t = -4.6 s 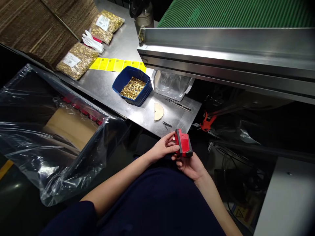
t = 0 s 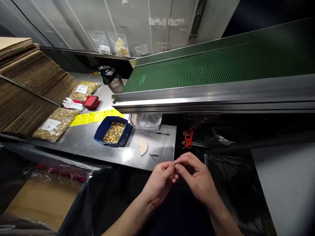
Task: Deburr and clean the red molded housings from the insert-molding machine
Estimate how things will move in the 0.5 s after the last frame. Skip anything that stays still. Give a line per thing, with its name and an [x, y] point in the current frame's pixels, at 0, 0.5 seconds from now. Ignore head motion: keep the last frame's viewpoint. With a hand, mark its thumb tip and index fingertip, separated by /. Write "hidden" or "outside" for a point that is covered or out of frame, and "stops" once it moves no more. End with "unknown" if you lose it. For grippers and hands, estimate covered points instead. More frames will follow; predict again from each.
right hand: [176, 166]/[174, 166] [185, 164]/[185, 162]

